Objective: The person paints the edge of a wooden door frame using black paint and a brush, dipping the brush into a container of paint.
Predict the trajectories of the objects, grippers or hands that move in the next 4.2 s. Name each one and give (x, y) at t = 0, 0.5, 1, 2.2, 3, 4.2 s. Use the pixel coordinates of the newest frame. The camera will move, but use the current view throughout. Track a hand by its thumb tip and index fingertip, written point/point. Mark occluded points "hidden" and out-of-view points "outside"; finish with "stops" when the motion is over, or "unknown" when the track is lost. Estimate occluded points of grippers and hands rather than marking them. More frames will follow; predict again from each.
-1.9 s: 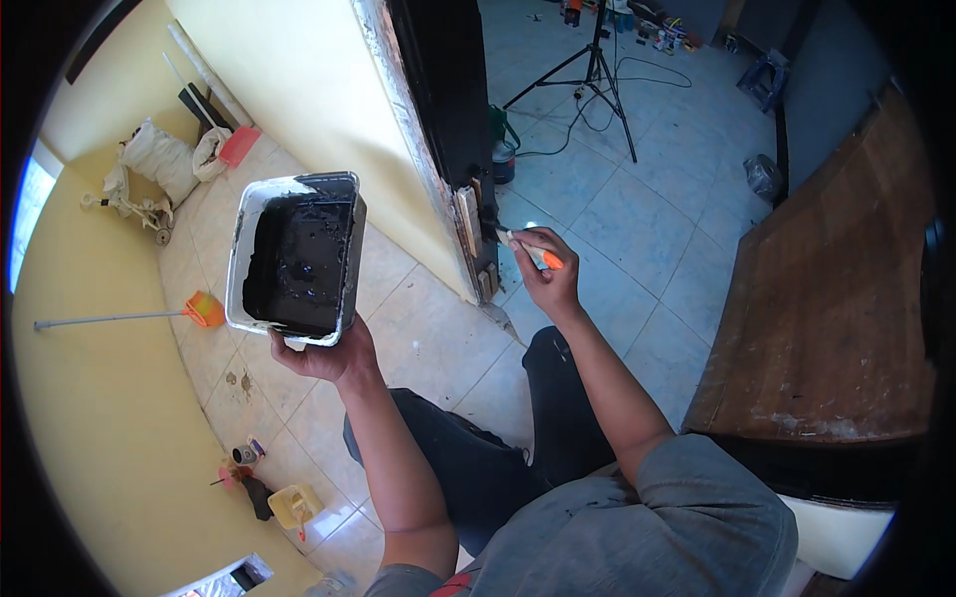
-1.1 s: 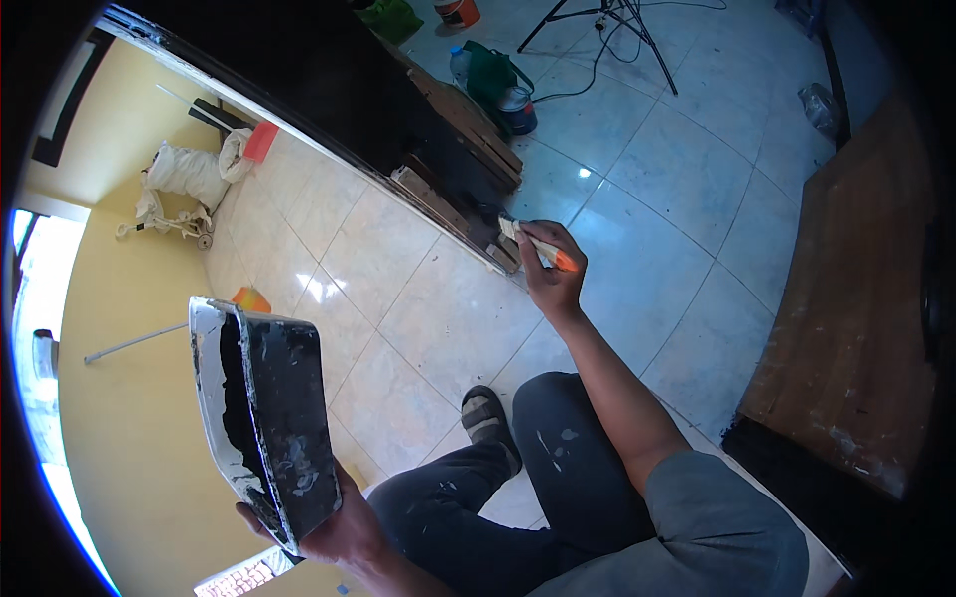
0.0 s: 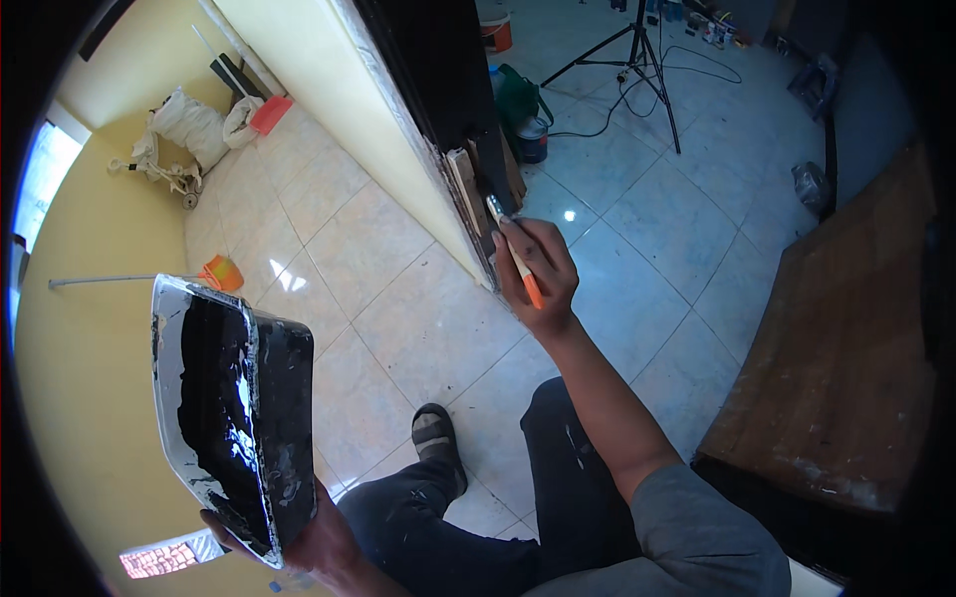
paintbrush with orange-tipped handle: (511, 243) (494, 211) (494, 217) (490, 209) (502, 217) (556, 83)
left hand: (245, 512)/(209, 472) (268, 483)/(212, 484) (266, 489)/(212, 485) (278, 474)/(206, 498) (265, 501)/(215, 481) (291, 465)/(206, 495)
right hand: (498, 240)/(505, 224) (482, 203)/(484, 179) (486, 213)/(487, 192) (481, 204)/(486, 186) (492, 217)/(496, 194) (545, 69)/(546, 78)

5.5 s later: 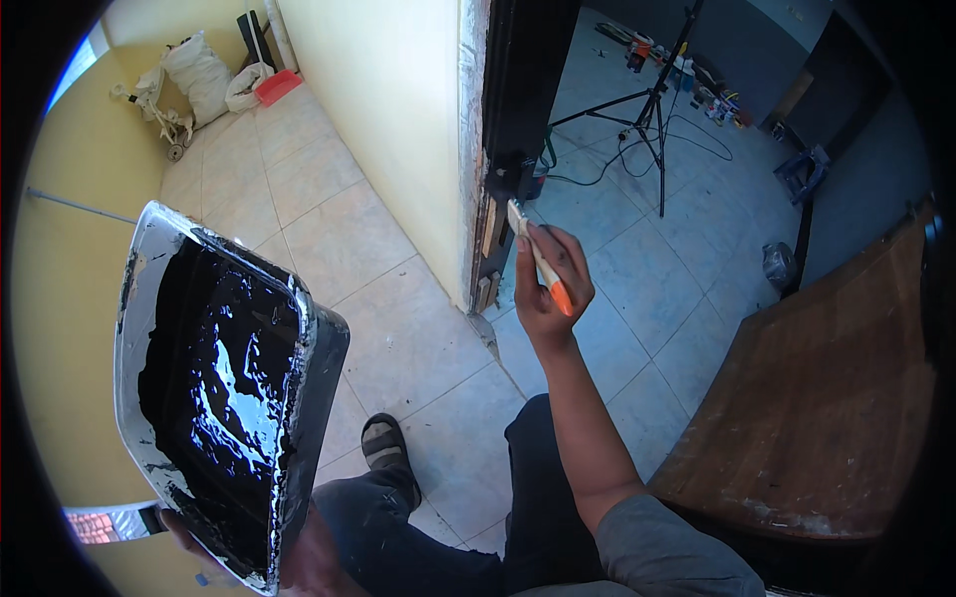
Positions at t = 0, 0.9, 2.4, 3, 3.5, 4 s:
square plastic tub of black paint: (229, 388) (193, 390) (183, 386) (181, 384) (180, 383) (197, 391)
paintbrush with orange-tipped handle: (533, 248) (538, 249) (528, 248) (551, 237) (507, 265) (532, 233)
left hand: (263, 472)/(163, 493) (174, 506)/(164, 458) (165, 508)/(164, 451) (163, 508)/(161, 451) (163, 508)/(162, 448) (207, 497)/(180, 428)
right hand: (522, 242)/(532, 226) (540, 235)/(537, 232) (516, 238)/(530, 225) (535, 223)/(556, 212) (501, 264)/(517, 248) (524, 227)/(526, 221)

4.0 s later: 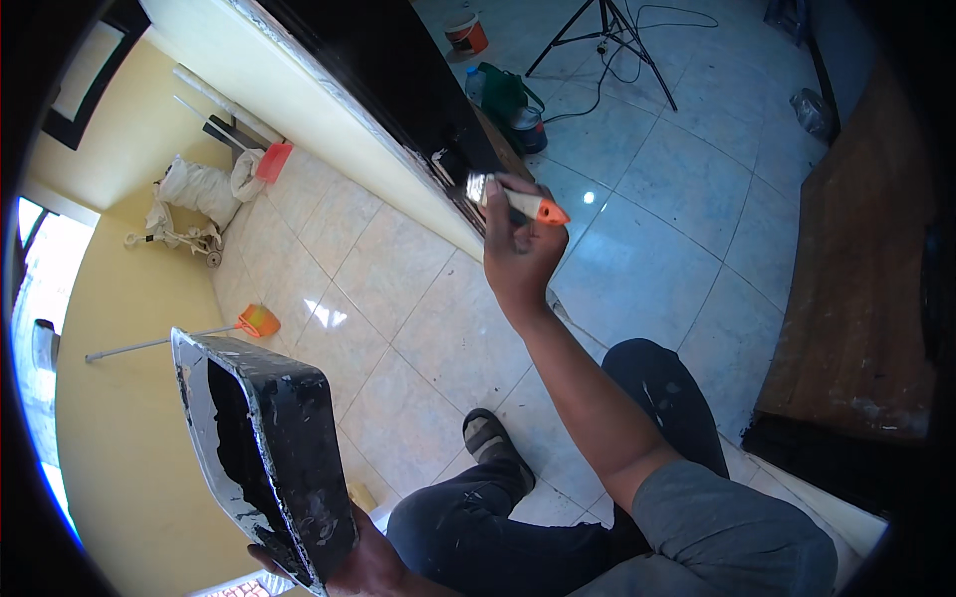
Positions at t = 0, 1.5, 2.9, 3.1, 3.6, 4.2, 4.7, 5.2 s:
paintbrush with orange-tipped handle: (505, 196) (522, 196) (517, 207) (513, 162) (495, 238) (484, 215) (488, 211) (490, 229)
left hand: (283, 527)/(259, 481) (265, 550)/(253, 496) (278, 555)/(256, 519) (305, 519)/(263, 505) (296, 553)/(264, 523) (294, 563)/(262, 525) (299, 559)/(264, 527) (281, 551)/(257, 522)
right hand: (492, 193)/(495, 186) (515, 187)/(512, 186) (506, 199)/(505, 197) (489, 165)/(500, 149) (483, 232)/(482, 215) (474, 217)/(474, 195) (479, 213)/(476, 189) (482, 219)/(482, 200)

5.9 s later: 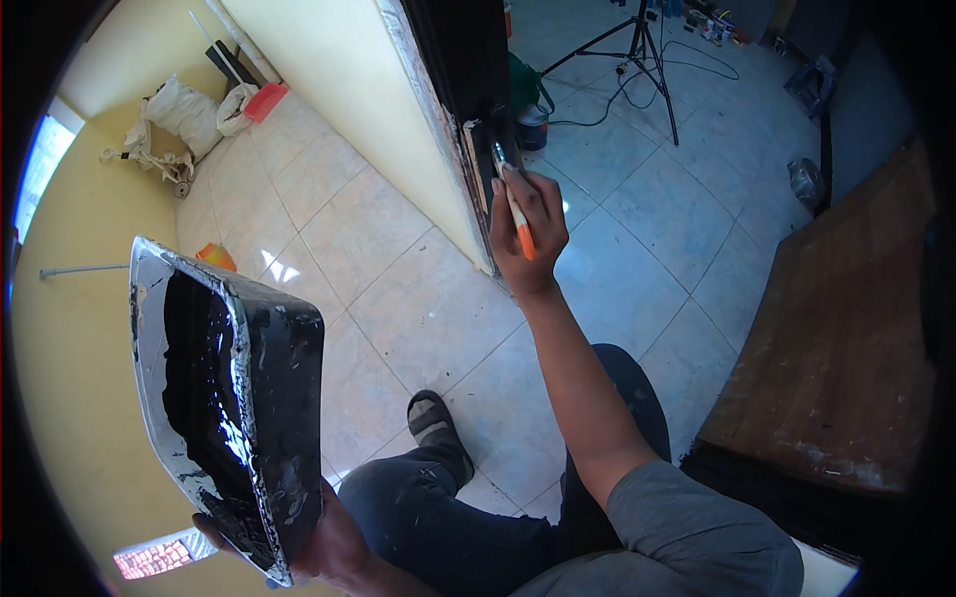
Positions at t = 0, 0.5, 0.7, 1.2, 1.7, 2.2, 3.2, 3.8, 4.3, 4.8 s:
square plastic tub of black paint: (229, 396) (230, 393) (234, 393) (245, 392) (254, 381) (231, 399) (241, 388) (257, 371) (249, 371) (240, 373)
paintbrush with orange-tipped handle: (511, 194) (517, 240) (512, 176) (515, 233) (366, 65) (189, 413) (387, 196) (589, 156) (510, 190) (509, 200)
left hand: (236, 526)/(206, 484) (234, 527)/(206, 478) (244, 543)/(210, 488) (221, 530)/(206, 470) (218, 503)/(214, 415) (222, 479)/(233, 379) (223, 480)/(231, 388) (208, 483)/(204, 410) (231, 474)/(200, 438) (278, 463)/(194, 461)
right hand: (499, 190)/(507, 172) (506, 231)/(512, 221) (496, 174)/(503, 156) (509, 224)/(510, 210) unknown

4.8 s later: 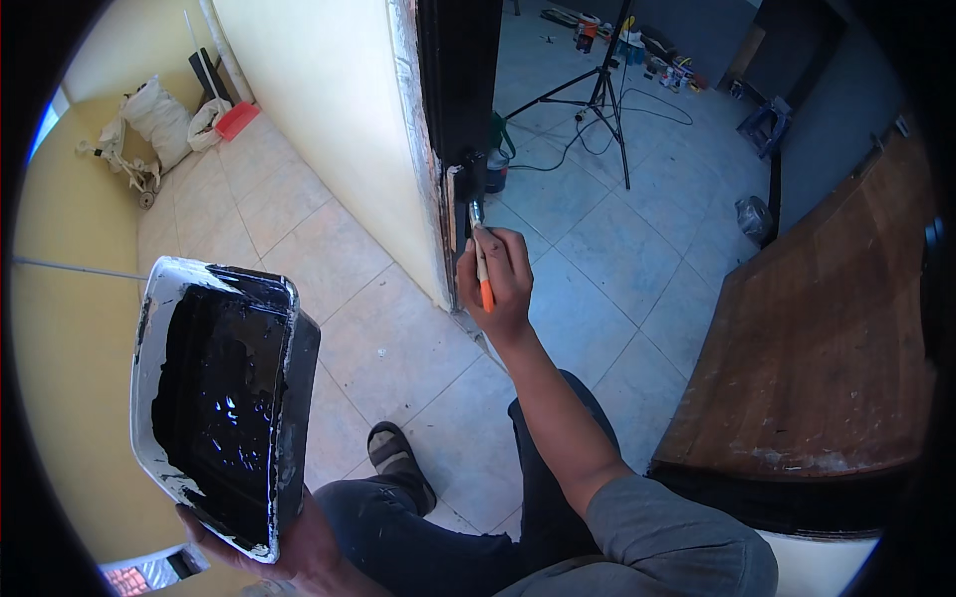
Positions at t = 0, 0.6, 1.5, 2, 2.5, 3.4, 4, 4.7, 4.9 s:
square plastic tub of black paint: (224, 400) (231, 402) (226, 406) (234, 403) stops
paintbrush with orange-tipped handle: (480, 246) (469, 250) (496, 235) (488, 200) (514, 177) (515, 210) (510, 197) (467, 274) (463, 253)
left hand: (264, 490)/(178, 487) (281, 476)/(185, 480) (256, 484)/(175, 489) (265, 492)/(189, 492) (254, 498)/(190, 490) (292, 479)/(192, 480) (293, 484)/(189, 499) (297, 492)/(184, 501) (288, 477)/(185, 498)
right hand: (471, 248)/(476, 226) (461, 254)/(468, 228) (489, 237)/(494, 212) (502, 206)/(480, 176) (518, 189)/(508, 165) (523, 218)/(522, 205) (512, 203)/(501, 184) (460, 273)/(462, 255) (458, 259)/(466, 239)

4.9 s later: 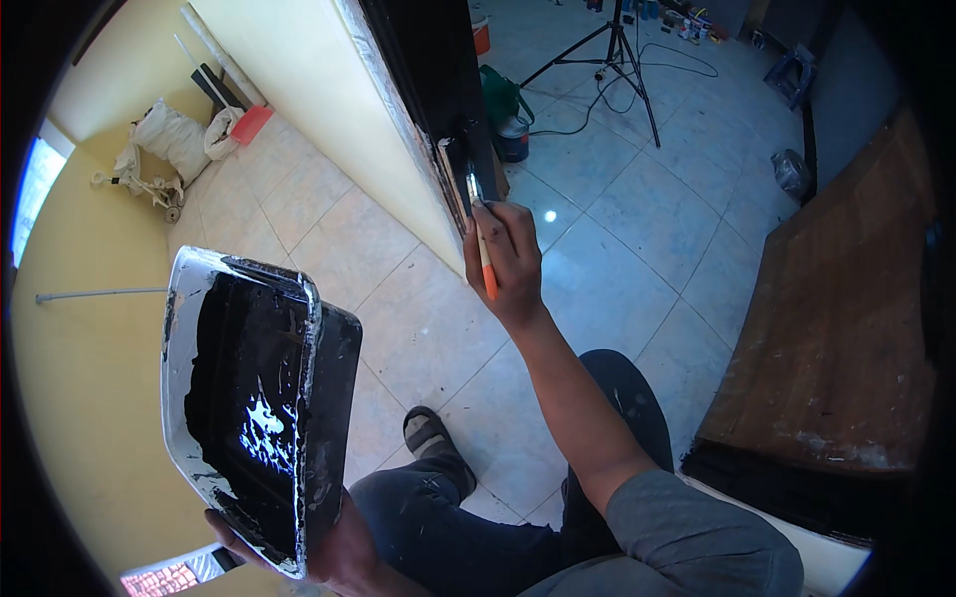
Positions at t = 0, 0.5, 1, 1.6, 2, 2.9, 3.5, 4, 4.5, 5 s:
square plastic tub of black paint: (260, 400) (256, 399) (248, 402) (257, 402) (255, 406) (250, 408) (248, 406) (218, 404) (205, 401) (199, 393)
paintbrush with orange-tipped handle: (480, 225) (483, 245) (485, 261) (495, 231) (497, 260) (494, 232) (521, 259) (527, 253) (503, 252) (516, 266)
left hand: (310, 467)/(208, 492) (288, 486)/(212, 478) (286, 504)/(211, 482) (261, 537)/(216, 488) (292, 500)/(212, 483) (247, 525)/(208, 484) (239, 524)/(210, 485) (208, 522)/(210, 452) (194, 518)/(197, 451) (178, 510)/(186, 437)
right hand: (475, 232)/(480, 210) (476, 248)/(480, 225) (480, 260)/(485, 241) (488, 231)/(493, 212) (493, 259)/(494, 242) (485, 230)/(489, 212) (514, 258)/(518, 248) (528, 244)/(528, 240) (506, 247)/(504, 244) (516, 261)/(513, 255)

